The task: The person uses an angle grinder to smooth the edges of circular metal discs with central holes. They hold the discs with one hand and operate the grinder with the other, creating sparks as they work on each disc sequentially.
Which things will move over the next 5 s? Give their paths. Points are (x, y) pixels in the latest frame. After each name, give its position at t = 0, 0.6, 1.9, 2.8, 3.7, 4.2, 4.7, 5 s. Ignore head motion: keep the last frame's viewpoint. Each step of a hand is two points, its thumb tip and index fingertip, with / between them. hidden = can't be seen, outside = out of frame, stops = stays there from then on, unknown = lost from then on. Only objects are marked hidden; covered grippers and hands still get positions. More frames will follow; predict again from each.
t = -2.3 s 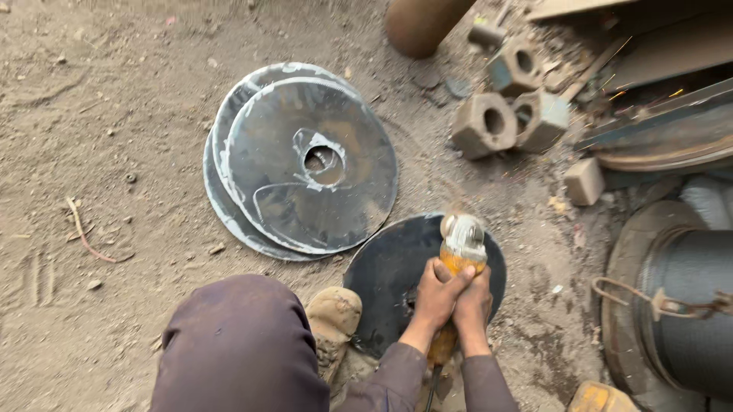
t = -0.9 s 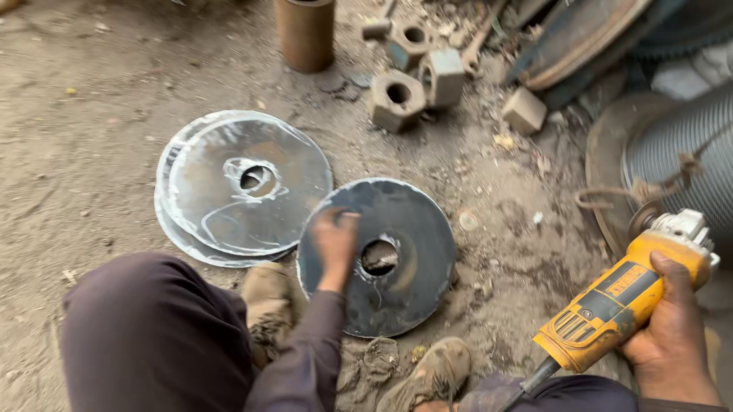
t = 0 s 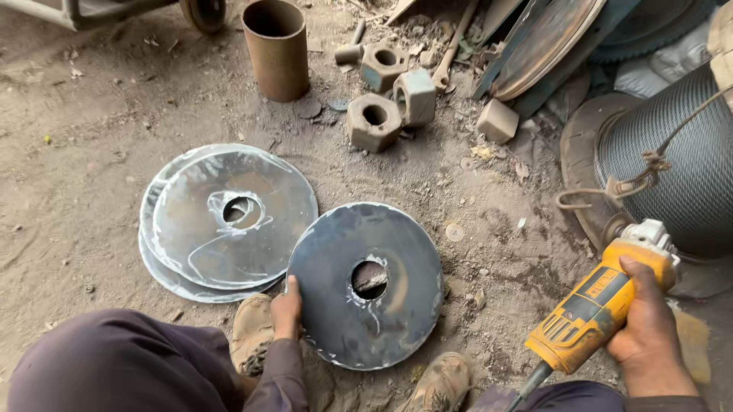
yellow angle grinder: (605, 298) (628, 307) (694, 377) outside (629, 340) (572, 320) (516, 301) (485, 254)
metal disc with one dark and one rusty face: (368, 283) (419, 259) (466, 293) (464, 338) (346, 227) (341, 220) (339, 242) (339, 242)
left hand: (298, 252)/(300, 285) (425, 248)/(410, 262) (579, 324)/(570, 314) (574, 318)/(558, 311) (334, 176)/(314, 182) (313, 167)/(296, 186) (298, 125)/(304, 127) (355, 181)/(370, 185)
right hand: (627, 260)/(616, 256) (659, 277)/(635, 271) outside/(732, 344) outside (657, 320)/(655, 320) unknown

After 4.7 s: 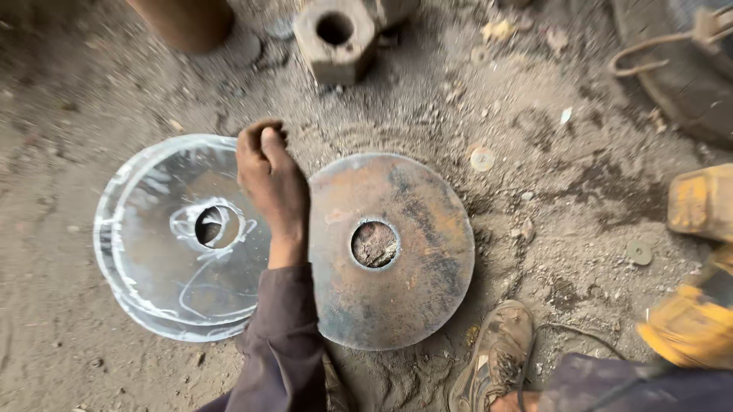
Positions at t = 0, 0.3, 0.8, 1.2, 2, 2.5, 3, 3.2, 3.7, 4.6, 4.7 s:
yellow angle grinder: (693, 320) (629, 262) (425, 328) (424, 281) (428, 268) (423, 266) (430, 260) (426, 260) (425, 262) (415, 258) (420, 255)
left hand: (269, 133)/(280, 129) (411, 258)/(435, 243) (394, 345)/(407, 295) (404, 269)/(397, 245) (417, 251)/(398, 238) (399, 249)/(395, 231) (407, 241)/(408, 227) (403, 243)/(404, 229) (399, 245)/(405, 231) (384, 249)/(391, 233) (393, 245)/(395, 233)
right hand: (718, 225)/(719, 211) (621, 223)/(622, 209) (383, 292)/(431, 259) (388, 265)/(435, 227) (399, 260)/(438, 220) (398, 255)/(441, 222) (405, 254)/(446, 211) (399, 253)/(441, 214) (400, 256)/(441, 216) (391, 253)/(431, 214) (395, 249)/(436, 208)

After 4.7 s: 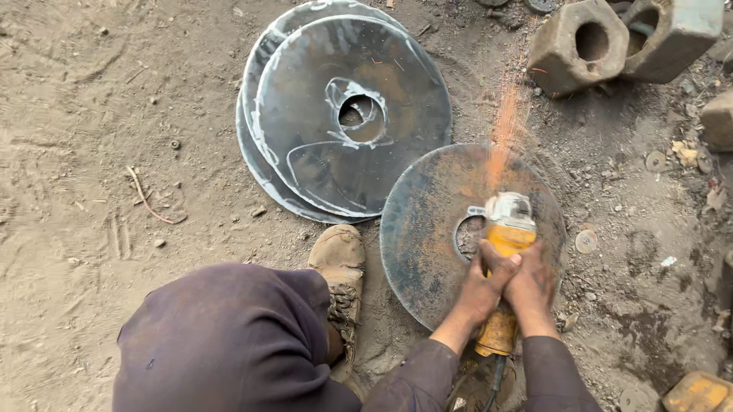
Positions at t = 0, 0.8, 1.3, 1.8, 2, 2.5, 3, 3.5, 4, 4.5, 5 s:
yellow angle grinder: (504, 269) (506, 290) (512, 296) (502, 289) (515, 317) (509, 325) (513, 326) (517, 326) (530, 339) (527, 329) (528, 307)
left hand: (526, 248)/(500, 236) (539, 267)/(491, 249) (547, 273)/(503, 250) (537, 266)/(504, 247) (558, 295)/(528, 271) (543, 302)/(528, 284) (548, 301)/(546, 290) (556, 302)/(543, 287) (561, 311)/(542, 301) (554, 301)/(554, 295) (547, 287)/(538, 281)
right hand: (477, 246)/(529, 242) (483, 260)/(530, 250) (489, 265)/(535, 262) (475, 256)/(526, 252) (492, 278)/(532, 276) (479, 285)/(532, 278) (486, 290)/(531, 278) (493, 293)/(533, 280) (500, 301)/(523, 289) (502, 302)/(546, 298) (502, 293)/(549, 273)

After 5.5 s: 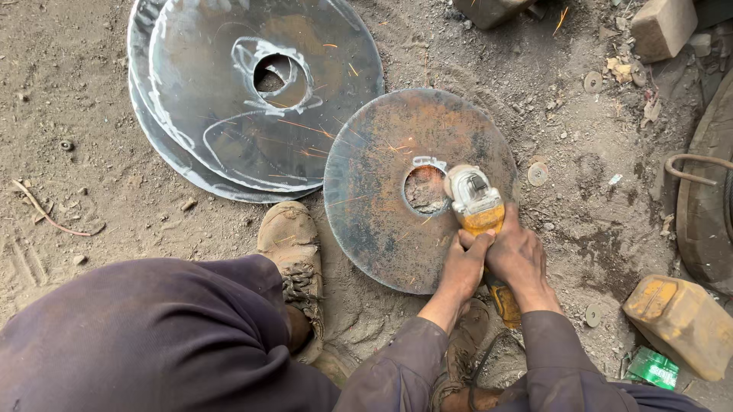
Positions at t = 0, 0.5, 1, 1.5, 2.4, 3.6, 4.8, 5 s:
yellow angle grinder: (488, 243) (491, 253) (485, 266) (481, 266) (483, 291) (469, 306) (454, 306) (460, 304)
left hand: (499, 214)/(488, 230) (505, 228)/(498, 231) (506, 237)/(483, 242) (500, 236)/(474, 234) (506, 251)/(484, 269) (488, 266)/(471, 274) (468, 265)/(459, 273) (477, 264)/(467, 271)
right hand: (465, 233)/(506, 204) (468, 241)/(511, 219) (476, 242)/(510, 208) (459, 243)/(501, 215) (463, 256)/(503, 236) (455, 269)/(487, 245) (436, 275)/(466, 246) (446, 268)/(471, 243)

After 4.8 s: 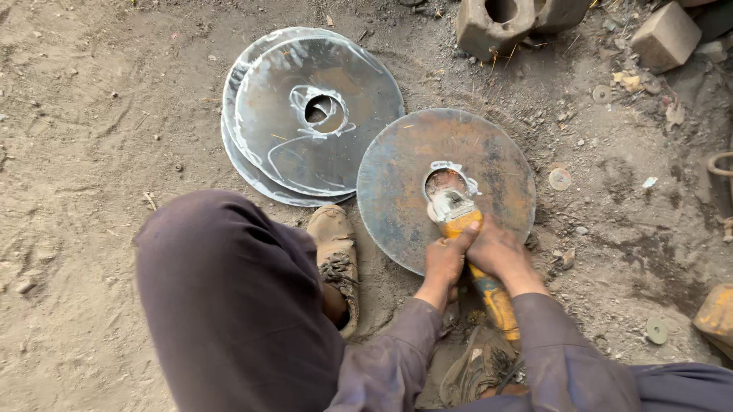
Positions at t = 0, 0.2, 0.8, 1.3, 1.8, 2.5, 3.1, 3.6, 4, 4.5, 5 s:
yellow angle grinder: (475, 260) (480, 258) (478, 253) (491, 254) (473, 224) (465, 189) (479, 224) (481, 236) (467, 195) (476, 187) (512, 244)
left hand: (480, 213)/(478, 231) (488, 210)/(484, 228) (483, 206)/(475, 228) (496, 209)/(484, 233) (476, 182)/(463, 211) (466, 156)/(452, 173) (487, 187)/(481, 194) (489, 200)/(488, 203) (468, 154)/(456, 171) (469, 149)/(462, 162) (522, 197)/(502, 204)
right hand: (455, 231)/(484, 211) (464, 226)/(489, 209) (453, 225)/(484, 205) (464, 226)/(491, 211) (448, 208)/(482, 181) (441, 184)/(476, 160) (463, 209)/(482, 177) (469, 221)/(482, 187) (446, 189)/(481, 169) (453, 176)/(492, 166) (486, 218)/(530, 215)

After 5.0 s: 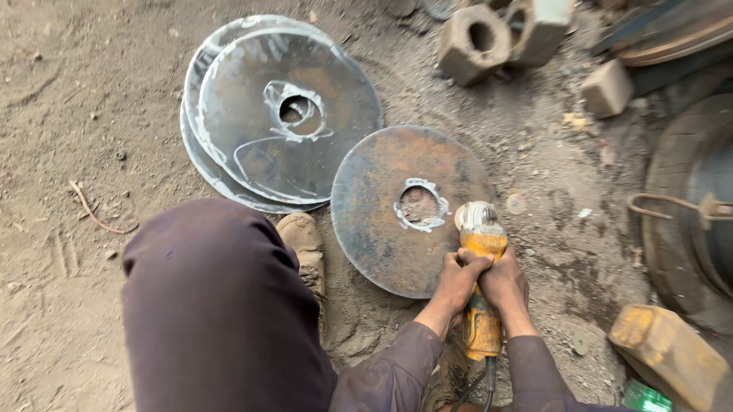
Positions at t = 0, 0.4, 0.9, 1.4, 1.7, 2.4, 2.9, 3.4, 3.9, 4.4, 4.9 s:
yellow angle grinder: (482, 278) (494, 300) (510, 291) (515, 295) (506, 294) (473, 213) (417, 155) (448, 176) (403, 170) (408, 169) (402, 163)
metal disc with one dark and one rusty face: (416, 209) (416, 209) (409, 209) (400, 222) (401, 221) (418, 219) (420, 220) (420, 217) stops
left hand: (502, 239)/(477, 240) (487, 246)/(440, 232) (353, 217)/(342, 227) (374, 277)/(362, 283) (351, 273)/(346, 280) (318, 218)/(328, 229) (317, 202)/(329, 218) (306, 200)/(324, 217) (312, 194)/(324, 213) (316, 183)/(323, 200) (317, 170)/(316, 189)
right hand: (458, 249)/(496, 247) (486, 261)/(494, 261) (516, 253)/(531, 257) (520, 261)/(541, 266) (506, 258)/(532, 260) (460, 172)/(472, 178) (397, 132)/(427, 123) (431, 139)/(444, 142) (377, 153)/(409, 133) (376, 145)/(411, 124) (375, 145)/(416, 125)

